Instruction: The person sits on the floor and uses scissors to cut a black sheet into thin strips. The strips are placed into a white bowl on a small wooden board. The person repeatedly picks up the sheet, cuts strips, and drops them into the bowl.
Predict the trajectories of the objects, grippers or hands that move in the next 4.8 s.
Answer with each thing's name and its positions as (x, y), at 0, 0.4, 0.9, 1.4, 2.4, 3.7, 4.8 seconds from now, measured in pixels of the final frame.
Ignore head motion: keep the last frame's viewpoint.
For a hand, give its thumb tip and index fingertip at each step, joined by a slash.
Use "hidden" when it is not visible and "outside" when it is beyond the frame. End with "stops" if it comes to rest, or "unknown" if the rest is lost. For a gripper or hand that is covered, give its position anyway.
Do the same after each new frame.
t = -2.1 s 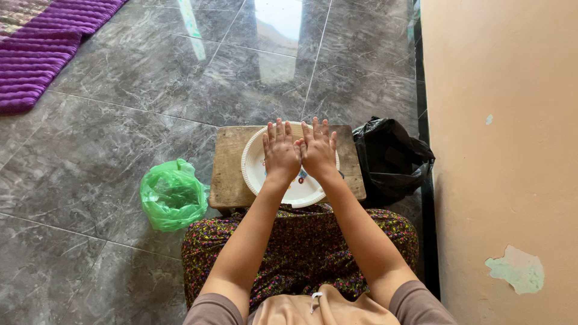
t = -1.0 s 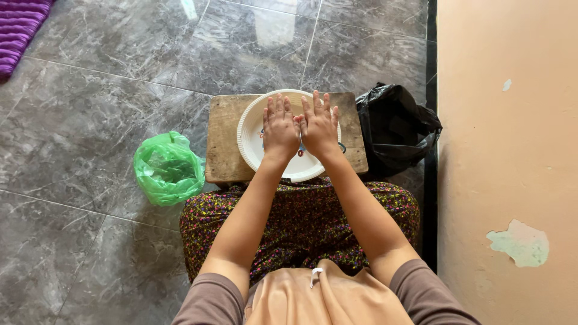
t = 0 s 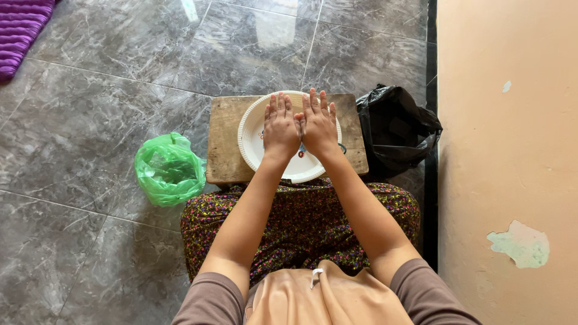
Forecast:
pile of black sheets: hidden hidden hidden hidden (405, 114) (422, 93) (335, 121)
black sheet piece: hidden hidden hidden hidden hidden (356, 123) (313, 93)
left hand: (298, 113)/(286, 94) (297, 113)/(285, 95) (301, 136)/(292, 116) (323, 145)/(315, 132) (383, 132)/(395, 109) (348, 126)/(351, 120) (307, 97)/(306, 85)
right hand: (299, 116)/(306, 95) (298, 116)/(305, 94) (343, 111)/(350, 91) (377, 148)/(390, 121) (391, 132)/(393, 123) (417, 116)/(420, 113) (343, 139)/(356, 119)

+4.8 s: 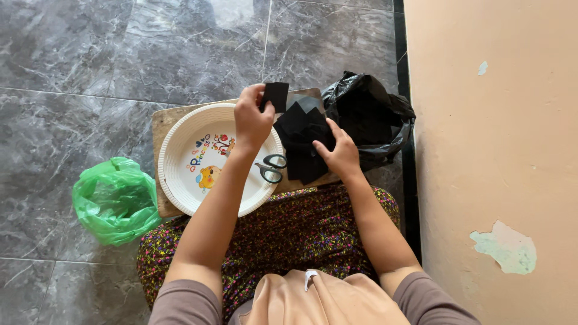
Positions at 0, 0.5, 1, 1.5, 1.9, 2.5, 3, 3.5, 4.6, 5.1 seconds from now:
black-handled scissors: (264, 166) (264, 166) (264, 166) (264, 166) (264, 166) (264, 166) (255, 164) (271, 136) (281, 139) (271, 147)
pile of black sheets: (303, 137) (297, 137) (286, 140) stops
black sheet piece: (275, 97) (210, 152) (231, 137) (261, 156) (247, 158) (226, 146) (214, 143) (227, 146) (254, 156) (254, 157)
black sheet piece: hidden (301, 149) (285, 142) (270, 164) (268, 157) (297, 130) hidden hidden hidden hidden
left hand: (268, 102)/(265, 88) (202, 163)/(198, 160) (221, 146)/(219, 136) (251, 161)/(256, 156) (239, 157)/(246, 152) (218, 151)/(223, 145) (213, 154)/(206, 148) (218, 157)/(217, 145) (242, 163)/(232, 145) (233, 160)/(233, 161)
right hand: (315, 143)/(329, 119) (302, 157)/(307, 148) (294, 130)/(293, 127) (273, 146)/(272, 138) (272, 156)/(262, 148) (309, 129)/(312, 121) (265, 179)/(262, 159) (272, 151)/(272, 133) (271, 157)/(279, 141) (268, 163)/(273, 140)

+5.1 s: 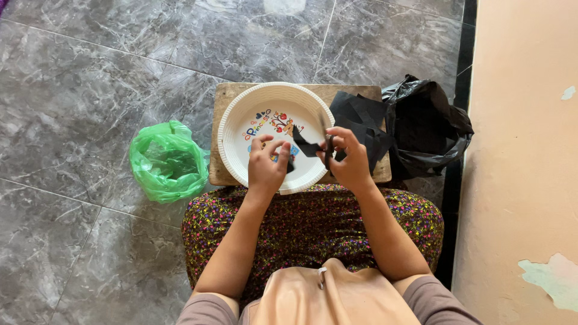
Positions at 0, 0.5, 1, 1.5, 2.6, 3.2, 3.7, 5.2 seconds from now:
black-handled scissors: (326, 137) (328, 139) (336, 131) (339, 128) (303, 152) stops
black sheet piece: (306, 144) (277, 132) (304, 138) (305, 143) (274, 129) (283, 137) (277, 135) (267, 132)
left hand: (286, 144)/(283, 145) (278, 138)/(277, 135) (292, 143)/(291, 141) (296, 152)/(294, 145) (268, 137)/(272, 132) (278, 143)/(282, 138) (274, 140)/(278, 137) (268, 133)/(272, 128)
right hand: (318, 153)/(328, 131) (314, 148)/(324, 129) (312, 148)/(326, 132) (320, 141)/(329, 127) (301, 175)/(301, 147) (303, 174)/(306, 150) (302, 170)/(302, 151) (299, 170)/(301, 148)

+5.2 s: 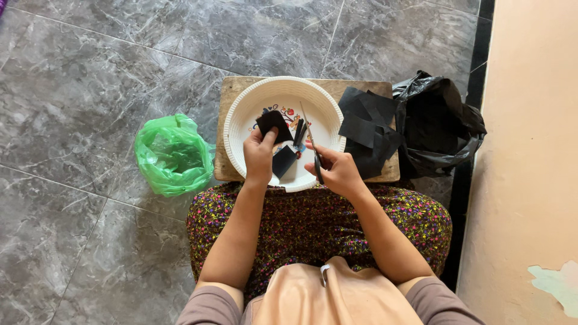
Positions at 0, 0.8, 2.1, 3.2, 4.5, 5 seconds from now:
black-handled scissors: (312, 146) (306, 149) (305, 154) stops
black sheet piece: (274, 126) (281, 123) (271, 124) (289, 135) stops
left hand: (274, 128)/(278, 123) (282, 126)/(282, 121) (273, 126)/(273, 122) (283, 135)/(290, 134) (287, 138)/(284, 129) (288, 139)/(287, 131)
right hand: (305, 167)/(307, 144) (303, 174)/(306, 145) (304, 177)/(302, 153) (304, 171)/(302, 157) (303, 176)/(297, 166) (303, 173)/(299, 165)

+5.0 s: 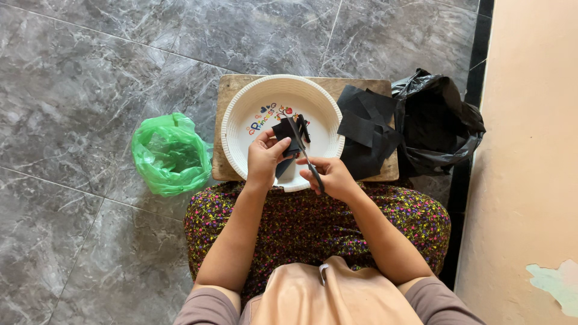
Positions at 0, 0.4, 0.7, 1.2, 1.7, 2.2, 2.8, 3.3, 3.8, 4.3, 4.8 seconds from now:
black-handled scissors: (306, 157) (304, 162) (303, 163) (304, 161) (306, 160) (308, 158) (309, 164) (303, 166) (302, 164) (304, 162) (330, 146)
black sheet piece: (285, 135) (271, 126) (277, 130) (286, 135) (287, 135) (287, 143) (274, 127) (284, 129) (287, 135) (289, 139) hidden
left hand: (287, 138)/(285, 130) (273, 130)/(271, 129) (278, 133)/(279, 131) (285, 138)/(288, 139) (284, 136)/(286, 136) (286, 141)/(288, 142) (271, 133)/(273, 126) (282, 137)/(272, 127) (279, 136)/(282, 137) (284, 139)/(287, 141) (281, 146)/(269, 131)
right hand: (302, 172)/(297, 164) (300, 182)/(296, 167) (298, 182)/(295, 169) (300, 179)/(294, 168) (299, 176)/(296, 167) (309, 172)/(297, 168) (304, 184)/(301, 172) (298, 187)/(297, 176) (297, 187)/(296, 176) (299, 184)/(296, 174) (322, 162)/(320, 148)

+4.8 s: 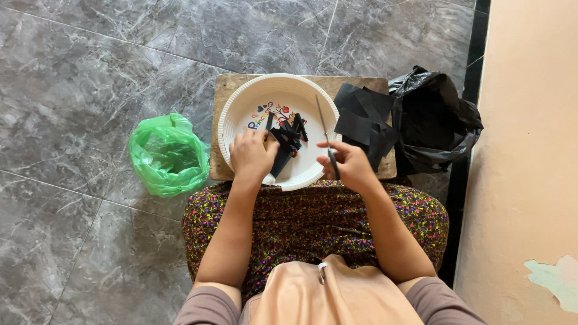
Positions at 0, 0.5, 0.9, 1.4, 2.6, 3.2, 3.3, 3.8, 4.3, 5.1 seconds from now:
black-handled scissors: (328, 144) (374, 116) (367, 115) (413, 113) (357, 129) (341, 132) (336, 145) (315, 150) (317, 153) (338, 139)
black sheet piece: (280, 162) (291, 162) (312, 137) (342, 126) (325, 144) (309, 143) (291, 130) (286, 125) (293, 134) (297, 172)
black sheet piece: hidden hidden (380, 100) (369, 127) (319, 143) (307, 142) (289, 129) (285, 124) (292, 133) (296, 170)
left hand: (280, 145)/(267, 131) (284, 157)/(278, 153) (298, 136)/(298, 127) (322, 126)/(312, 121) (312, 148)/(317, 145) (301, 146)/(304, 147) (287, 135)/(291, 138) (284, 132)/(289, 133) (290, 139)/(294, 141) (286, 169)/(284, 165)
right hand: (320, 160)/(319, 147) (359, 135)/(378, 115) (361, 130)/(372, 113) (384, 138)/(393, 118) (337, 144)/(347, 127) (325, 150)/(329, 130) (322, 160)/(322, 136) (309, 174)/(308, 155) (308, 172)/(305, 157) (327, 156)/(330, 136)

